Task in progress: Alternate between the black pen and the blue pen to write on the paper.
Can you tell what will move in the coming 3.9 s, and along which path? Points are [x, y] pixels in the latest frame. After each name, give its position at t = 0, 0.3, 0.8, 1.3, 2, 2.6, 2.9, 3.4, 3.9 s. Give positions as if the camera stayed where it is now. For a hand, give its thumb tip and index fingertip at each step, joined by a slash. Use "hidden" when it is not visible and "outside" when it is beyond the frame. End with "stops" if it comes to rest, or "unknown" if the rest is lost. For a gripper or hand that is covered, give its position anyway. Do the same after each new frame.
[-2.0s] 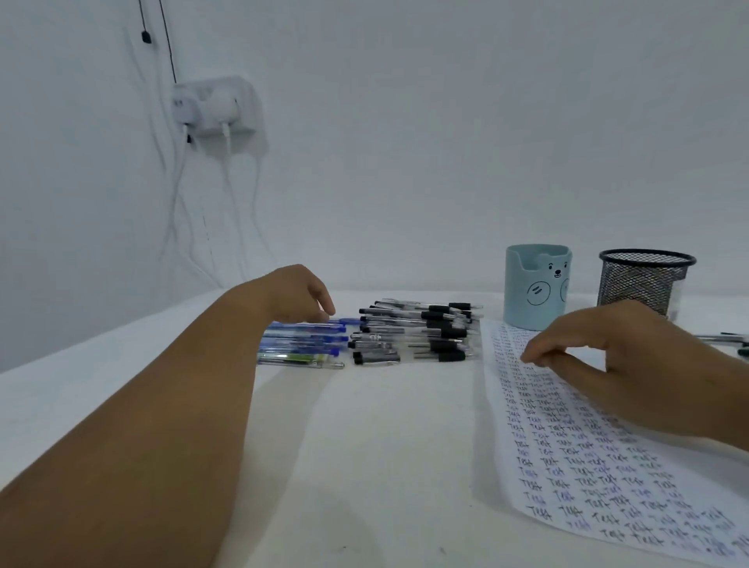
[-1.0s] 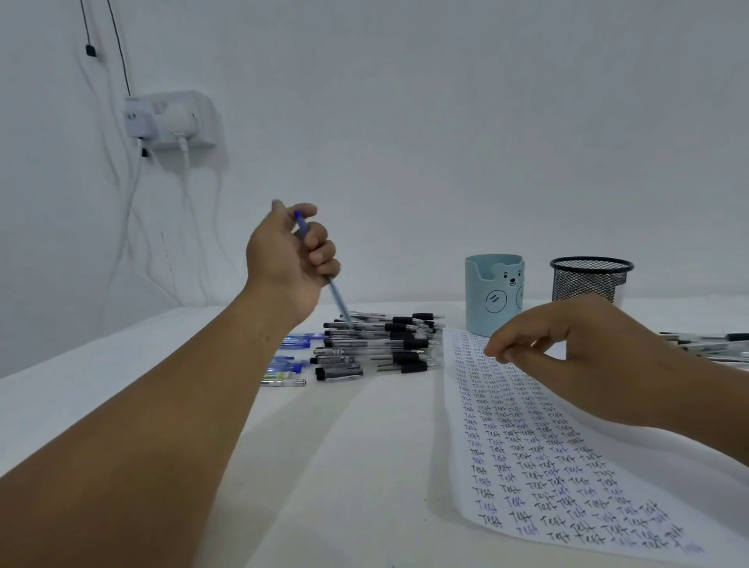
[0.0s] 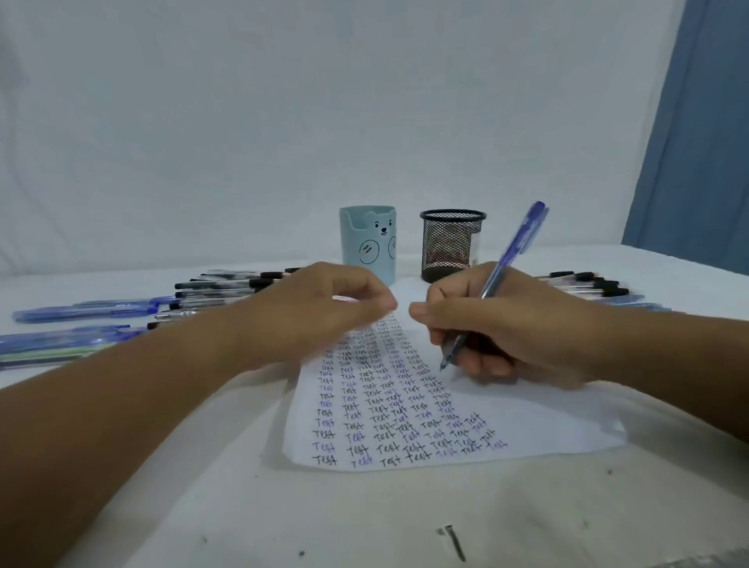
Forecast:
blue retractable pen: [496, 282] [525, 306] [521, 314] [526, 313] [532, 308] [555, 273] [508, 264] [497, 275] [597, 276]
left hand: [397, 306]/[400, 313] [398, 354]/[400, 338] [400, 356]/[402, 339] [401, 356]/[403, 340] [398, 354]/[403, 338] [403, 354]/[405, 338] [400, 354]/[402, 338] [398, 352]/[404, 331] [391, 337]/[402, 315]
right hand: [406, 317]/[443, 351] [431, 360]/[501, 367] [437, 364]/[500, 369] [442, 361]/[505, 363] [446, 355]/[504, 355] [447, 284]/[505, 332] [492, 222]/[474, 260] [478, 242]/[464, 274] [581, 270]/[561, 277]

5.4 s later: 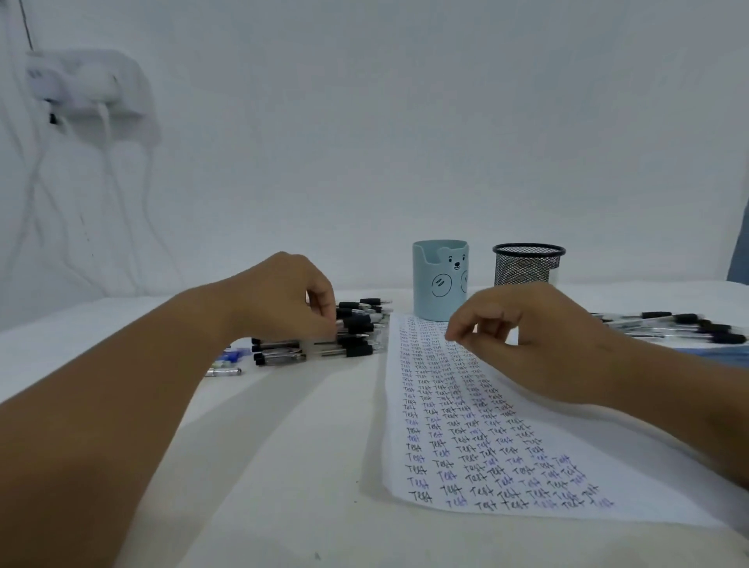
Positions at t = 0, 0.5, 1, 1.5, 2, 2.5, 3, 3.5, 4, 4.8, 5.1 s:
clear pen with black grip: [307, 324] [428, 320] [448, 296] [589, 294] [612, 352] [611, 355] [617, 350] [614, 348] [626, 329] [579, 315] [569, 312]
left hand: [329, 327]/[329, 329] [430, 308]/[429, 303] [393, 276]/[416, 286] [470, 379]/[462, 362] [474, 407]/[469, 375] stops
right hand: [464, 337]/[445, 341] [473, 318]/[464, 323] [487, 313]/[478, 322] [522, 347]/[536, 346] [512, 402]/[582, 418] [514, 406]/[584, 420] [526, 401]/[593, 411] [530, 399]/[598, 404] [532, 308]/[577, 382] [553, 289]/[562, 319] [554, 289]/[551, 322]

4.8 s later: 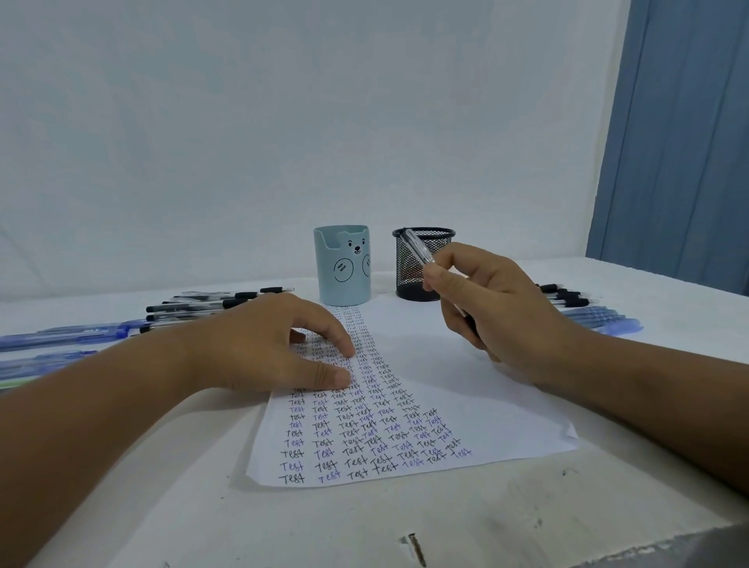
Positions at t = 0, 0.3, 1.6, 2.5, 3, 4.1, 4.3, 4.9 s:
clear pen with black grip: [447, 287] [440, 285] [531, 287] stops
clear ballpoint pen with blue end: hidden hidden hidden [43, 350] [74, 303] [382, 260] [386, 257] [468, 287]
translucent blue pen cap: hidden hidden hidden hidden [33, 340] hidden hidden [340, 343]
sheet of paper with handwriting: [398, 398] [398, 398] [398, 398] [392, 388] [377, 388] [395, 393] stops
left hand: [352, 382]/[363, 354] [359, 382]/[362, 354] [230, 294]/[250, 297] [104, 347]/[112, 351] [121, 253]/[118, 269] [358, 291]/[371, 308] [366, 282]/[373, 311] [396, 392]/[385, 351]
right hand: [427, 265]/[440, 293] [430, 266]/[430, 297] [375, 311]/[356, 317] [354, 395]/[345, 407] [342, 419]/[316, 412] [347, 276]/[363, 293] [351, 275]/[372, 291] [423, 286]/[423, 313]

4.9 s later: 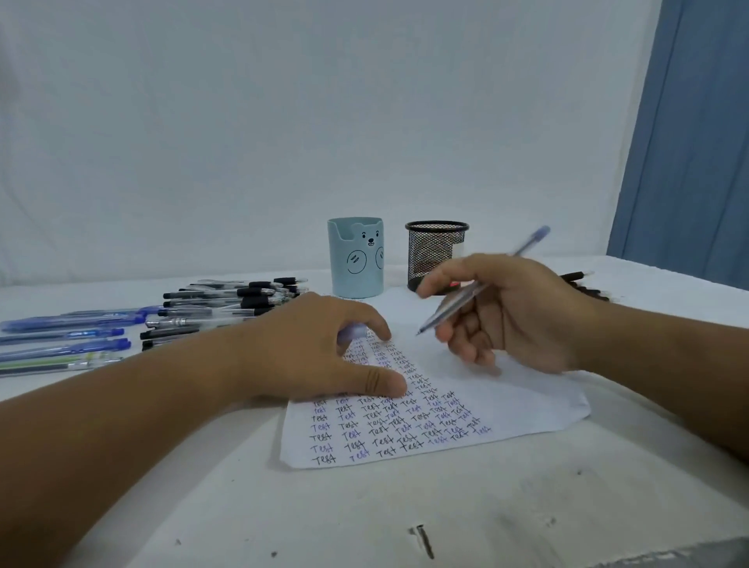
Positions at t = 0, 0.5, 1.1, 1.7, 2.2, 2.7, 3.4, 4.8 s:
clear ballpoint pen with blue end: [483, 281] [491, 303] [483, 309] [486, 308] [488, 306] [493, 296] [486, 283] [598, 296]
translucent blue pen cap: [352, 334] [341, 334] [342, 335] [342, 336] [342, 336] [344, 332] [387, 315] hidden
left hand: [407, 385]/[396, 343] [394, 383]/[394, 343] [393, 382]/[392, 344] [393, 382]/[391, 344] [393, 382]/[392, 345] [397, 377]/[396, 337] [410, 333]/[405, 314] [395, 321]/[391, 295]
right hand: [438, 279]/[437, 306] [400, 356]/[448, 360] [405, 363]/[458, 369] [412, 362]/[464, 362] [417, 359]/[464, 357] [403, 346]/[459, 348] [422, 271]/[446, 294] [584, 302]/[553, 303]

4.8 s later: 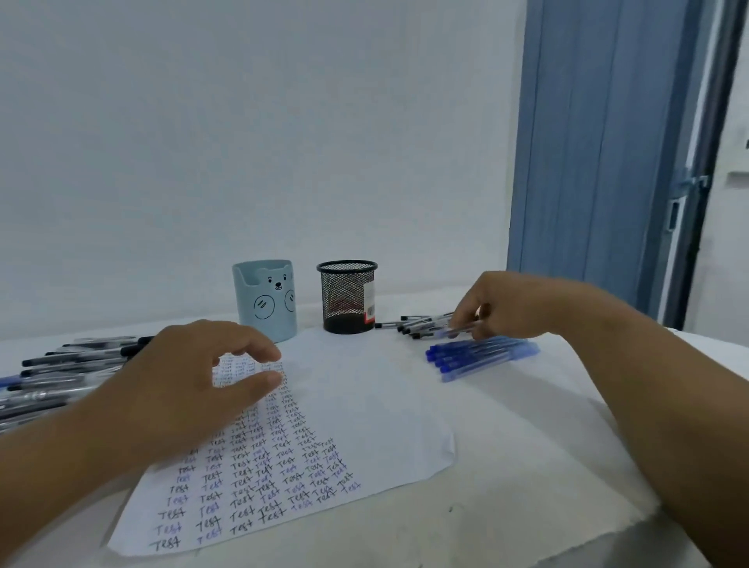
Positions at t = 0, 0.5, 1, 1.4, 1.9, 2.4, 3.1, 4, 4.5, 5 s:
clear ballpoint pen with blue end: [486, 326] [476, 342] [476, 342] [476, 342] hidden hidden hidden hidden hidden hidden
clear pen with black grip: hidden hidden [83, 403] [74, 401] [222, 327] [237, 318] [335, 315] [363, 345] [364, 347] [369, 343]
frosted clear pen with dark tip: hidden hidden hidden hidden [44, 419] [80, 500] stops
left hand: [285, 374]/[285, 345] [227, 340]/[231, 332] [113, 422]/[105, 406] [103, 391]/[85, 399] [208, 318]/[218, 319] [166, 284]/[213, 307] [259, 397]/[256, 392] [263, 407]/[264, 394] stops
right hand: [475, 332]/[450, 335] [422, 320]/[392, 329] [239, 406]/[220, 416] [244, 393]/[220, 398] [254, 331]/[262, 341] [266, 343]/[272, 350] [268, 356]/[317, 362] [310, 402]/[347, 400] [312, 399]/[347, 395] [318, 398]/[353, 388]

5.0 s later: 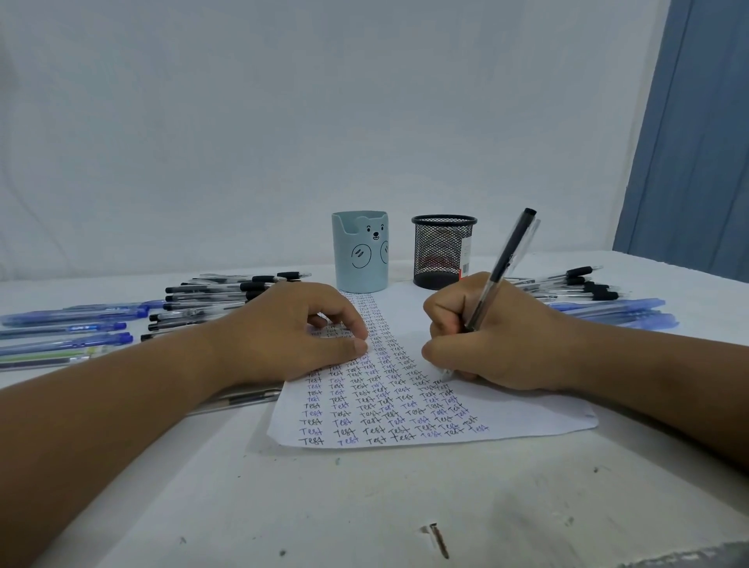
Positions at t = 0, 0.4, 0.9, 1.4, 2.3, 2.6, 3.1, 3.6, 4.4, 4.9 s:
clear pen with black grip: [490, 292] [491, 290] [488, 255] [475, 245] hidden hidden hidden hidden hidden hidden
frosted clear pen with dark tip: [228, 403] [228, 403] [228, 403] [228, 403] [228, 403] [193, 407] [222, 305] [214, 315] [201, 310] [209, 307]
slim blue retractable pen: [58, 329] [58, 329] [58, 329] [58, 329] [58, 329] [58, 329] [58, 329] [58, 329] [81, 314] [185, 228]
left hand: [368, 345]/[369, 338] [367, 346]/[369, 338] [369, 346]/[369, 338] [368, 346]/[370, 336] [354, 302]/[358, 312] [293, 257]/[301, 268] [116, 237]/[134, 246] [87, 346]/[104, 331] [112, 286]/[111, 295] [140, 159]/[150, 174]
right hand: [427, 345]/[472, 336] [428, 344]/[473, 337] [467, 212]/[463, 256] [464, 236]/[472, 243] [435, 291]/[420, 292] [242, 397]/[256, 392] [263, 285]/[261, 288] [248, 283]/[239, 284] [264, 290]/[262, 291] [372, 300]/[360, 297]

